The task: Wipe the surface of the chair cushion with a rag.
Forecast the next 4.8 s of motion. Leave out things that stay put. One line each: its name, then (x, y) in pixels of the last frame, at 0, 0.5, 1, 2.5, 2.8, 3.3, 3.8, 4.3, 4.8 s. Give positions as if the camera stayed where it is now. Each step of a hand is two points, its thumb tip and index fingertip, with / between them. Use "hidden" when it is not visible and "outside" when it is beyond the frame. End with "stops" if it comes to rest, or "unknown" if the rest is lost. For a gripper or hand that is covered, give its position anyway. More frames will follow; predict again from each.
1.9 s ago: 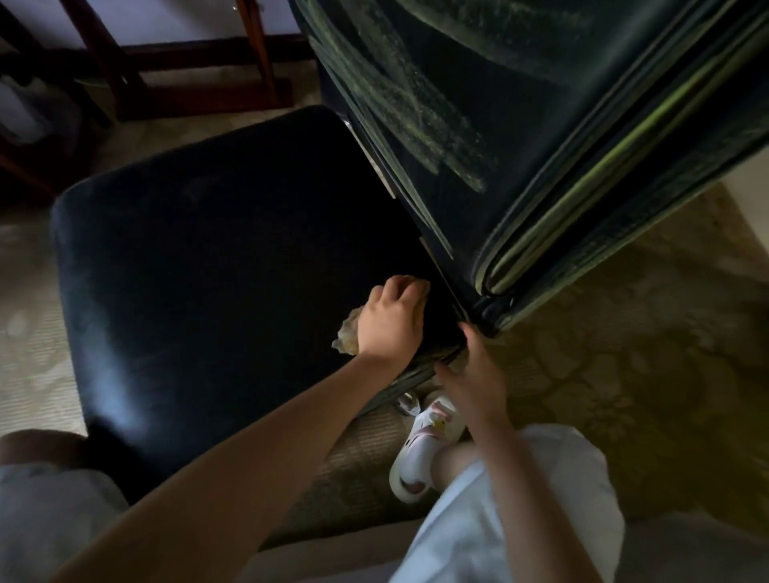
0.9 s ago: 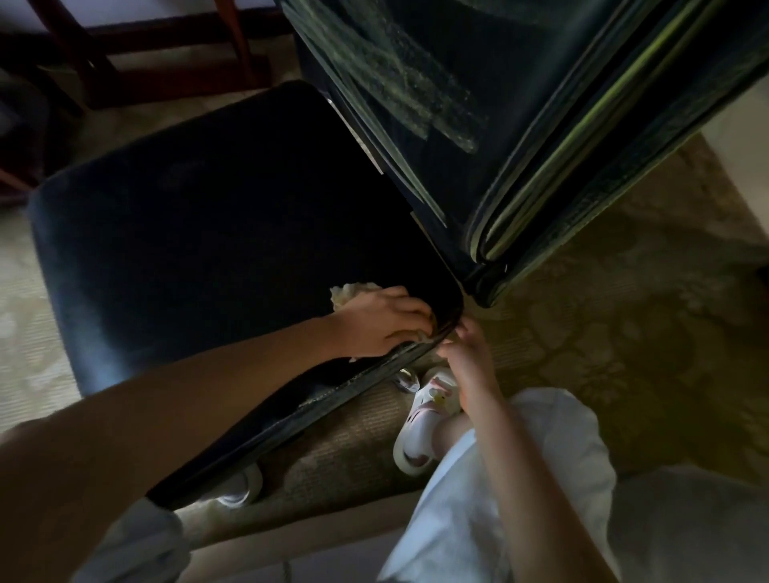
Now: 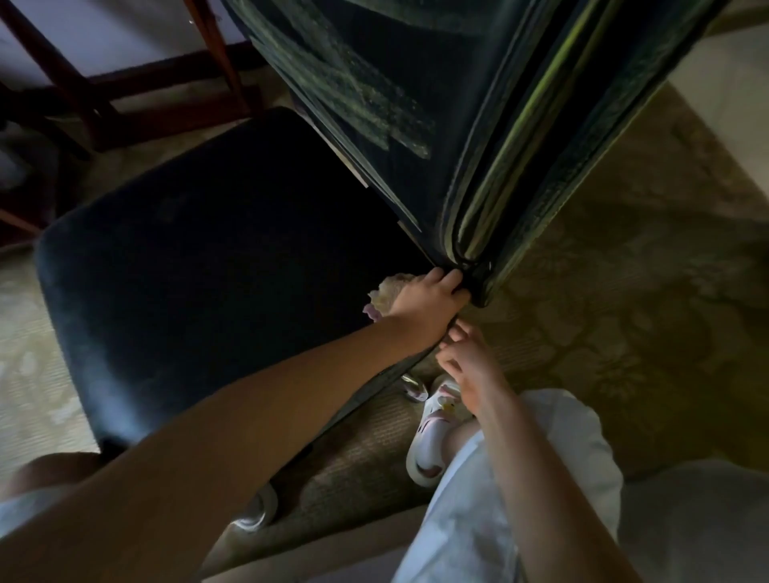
tan cleaning rag: (389, 295) (348, 320) (266, 379) (127, 468) (176, 461) (119, 453) (168, 454) (213, 489) (184, 456)
black swivel chair with chalk marks: (336, 210) (338, 218) (331, 230) (305, 294) (286, 307) (273, 313) (272, 308) (271, 311) (261, 316)
left hand: (451, 309)/(464, 288) (418, 353)/(422, 355) (338, 405)/(351, 402) (82, 440)/(76, 429) (142, 428)/(140, 413) (70, 430)/(67, 415) (124, 435)/(119, 418) (182, 458)/(181, 437) (144, 442)/(136, 423)
right hand: (440, 359)/(450, 318) (431, 354)/(442, 315) (386, 382)/(393, 321) (281, 454)/(309, 393) (246, 469)/(272, 414) (264, 465)/(265, 412) (263, 476)/(264, 412) (263, 476)/(262, 412) (256, 488)/(242, 418)

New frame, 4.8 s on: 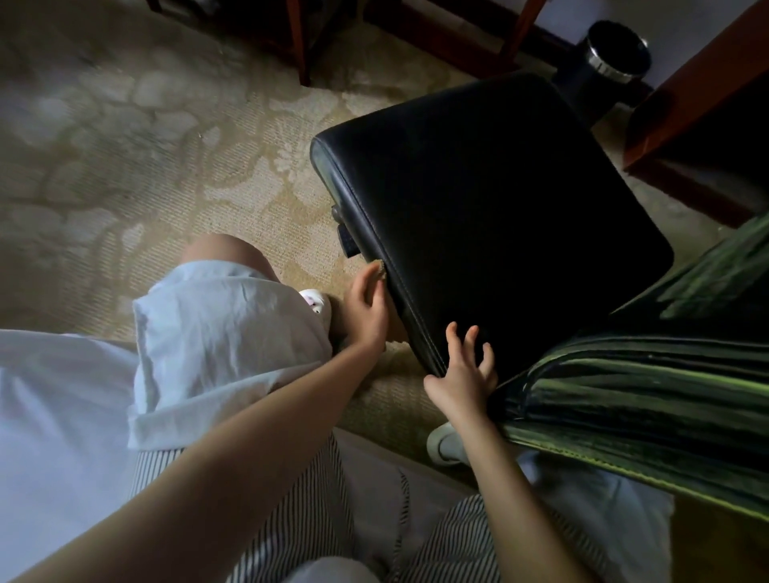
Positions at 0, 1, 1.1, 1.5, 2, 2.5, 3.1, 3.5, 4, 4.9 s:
tan cleaning rag: (392, 313) (386, 298) (390, 293) (425, 359) (424, 289) (427, 384) (433, 415) (439, 329) (420, 315) (423, 292)
black swivel chair with chalk marks: (547, 270) (537, 266) (539, 266) (542, 270) (548, 273) (543, 273) (546, 272) (553, 271) (563, 272) (566, 271)
left hand: (377, 282)/(376, 264) (384, 284)/(382, 264) (391, 300)/(389, 279) (427, 371)/(437, 355) (496, 311)/(504, 302) (436, 379)/(449, 377) (460, 406)/(455, 390) (435, 347)/(442, 327) (428, 303)/(442, 289) (411, 315)/(432, 289)
right hand: (434, 375)/(452, 321) (419, 386)/(442, 337) (419, 385)/(443, 336) (430, 391)/(449, 340) (445, 403)/(477, 357) (446, 398)/(465, 354) (444, 395)/(459, 351) (452, 401)/(458, 353) (454, 405)/(468, 350) (424, 359)/(436, 306)

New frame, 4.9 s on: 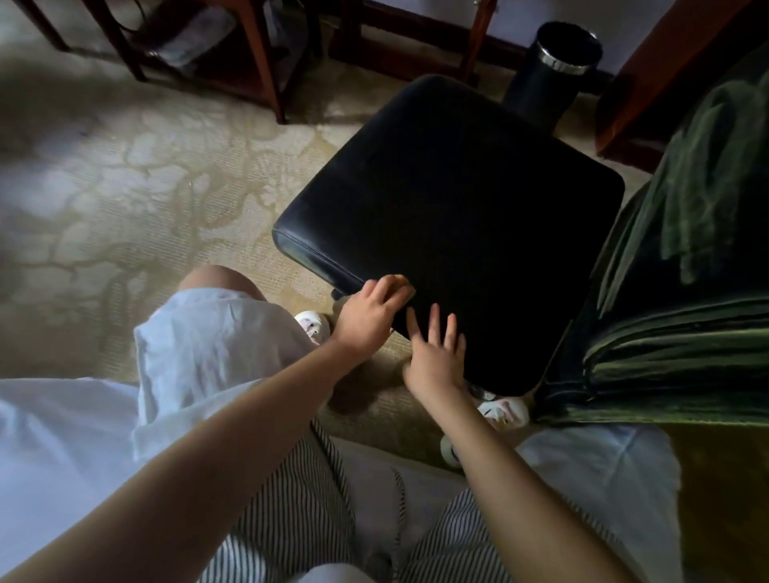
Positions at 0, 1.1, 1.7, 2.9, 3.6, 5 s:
tan cleaning rag: (399, 292) (311, 285) (299, 273) (355, 271) (356, 320) (451, 323)
left hand: (391, 315)/(407, 288) (313, 292)/(304, 273) (265, 246)/(267, 243) (366, 283)/(364, 266) (409, 315)/(418, 306) (434, 303)/(434, 271)
right hand: (409, 356)/(414, 304) (422, 368)/(426, 309) (427, 363)/(430, 309) (437, 358)/(432, 310) (439, 357)/(433, 311) (489, 369)/(494, 329)

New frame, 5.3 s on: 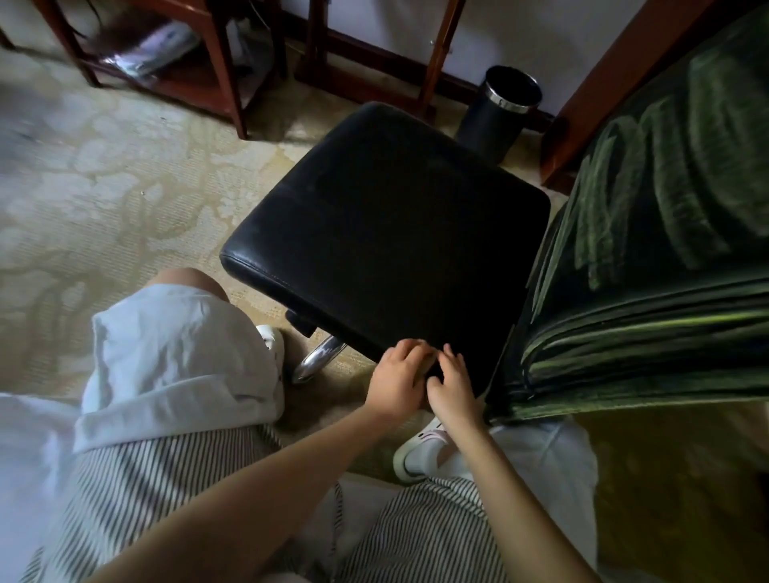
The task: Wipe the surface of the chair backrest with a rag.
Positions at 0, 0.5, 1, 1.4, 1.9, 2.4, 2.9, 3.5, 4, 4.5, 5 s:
tan cleaning rag: (425, 364) (486, 336) outside outside (649, 321) outside outside (540, 329) outside (539, 335) outside
black swivel chair with chalk marks: (475, 270) (526, 256) (526, 256) (669, 314) (692, 231) (592, 341) (557, 343) (618, 267) (634, 202) (612, 261) (639, 205)
left hand: (424, 369)/(430, 350) (502, 311)/(503, 299) outside outside (680, 310)/(720, 268) outside outside (537, 333)/(584, 316) outside (546, 357)/(574, 340) (763, 344)/outside
right hand: (434, 375)/(435, 343) (506, 351)/(515, 311) outside outside outside unknown

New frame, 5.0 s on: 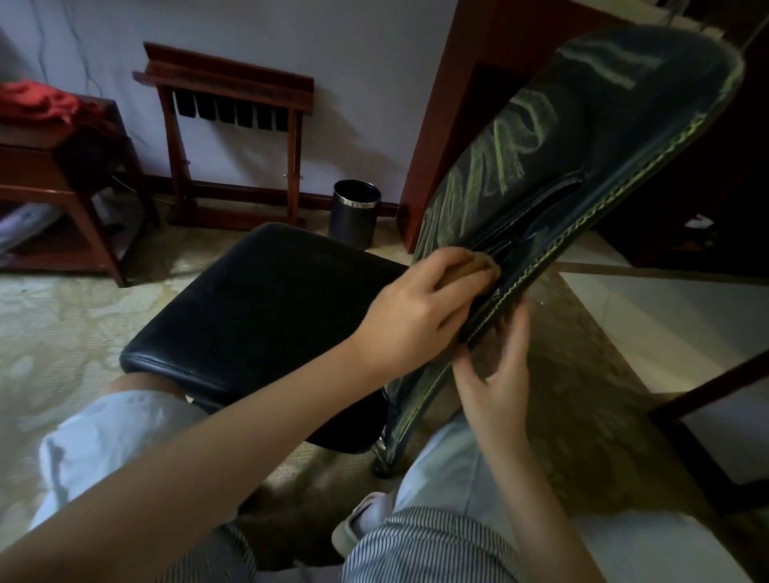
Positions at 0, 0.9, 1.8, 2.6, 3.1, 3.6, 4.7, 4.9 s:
tan cleaning rag: (469, 274) (383, 348) (361, 384) (369, 371) (403, 320) (388, 357) (415, 334) (401, 355)
black swivel chair with chalk marks: (427, 246) (423, 288) (408, 293) (413, 304) (417, 288) (409, 302) stops
left hand: (466, 292)/(483, 266) (389, 354)/(398, 330) (365, 388)/(379, 375) (373, 370)/(381, 360) (404, 336)/(410, 319) (392, 367)/(403, 357) (425, 348)/(433, 334) (414, 366)/(422, 353)
right hand: (455, 344)/(511, 288) (437, 357)/(504, 305) (436, 358)/(492, 313) stops

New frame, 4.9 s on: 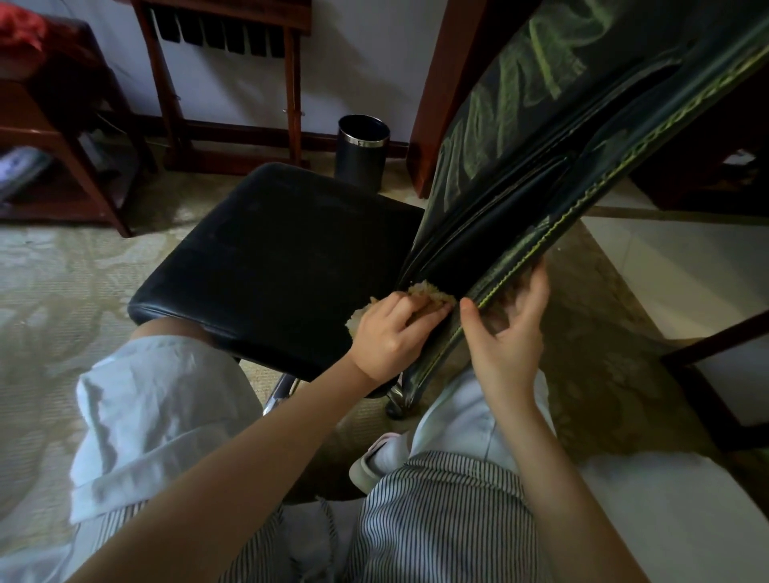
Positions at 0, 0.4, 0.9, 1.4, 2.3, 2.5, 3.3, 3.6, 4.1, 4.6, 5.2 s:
tan cleaning rag: (421, 301) (380, 343) (443, 261) (467, 241) (413, 332) (408, 343) (430, 244) (407, 305) (489, 202) (483, 216) (459, 209)
black swivel chair with chalk marks: (433, 240) (432, 245) (427, 224) (430, 218) (428, 244) (422, 242) (438, 210) (431, 236) (449, 286) (503, 216) (511, 167)
left hand: (434, 312)/(444, 298) (409, 349)/(422, 339) (446, 280)/(456, 256) (477, 255)/(490, 244) (425, 339)/(431, 323) (420, 351)/(425, 338) (439, 263)/(438, 248) (414, 303)/(411, 292) (490, 146)/(511, 122) (517, 147)/(526, 131) (483, 150)/(474, 125)
right hand: (464, 302)/(532, 252) (465, 299)/(536, 251) (450, 329)/(504, 276) (449, 330)/(505, 279) (449, 327)/(506, 278) (450, 326)/(506, 277) (451, 324)/(504, 273) (453, 322)/(511, 270) (552, 283)/(612, 196) (629, 176)/(580, 116) (638, 121)/(592, 128)

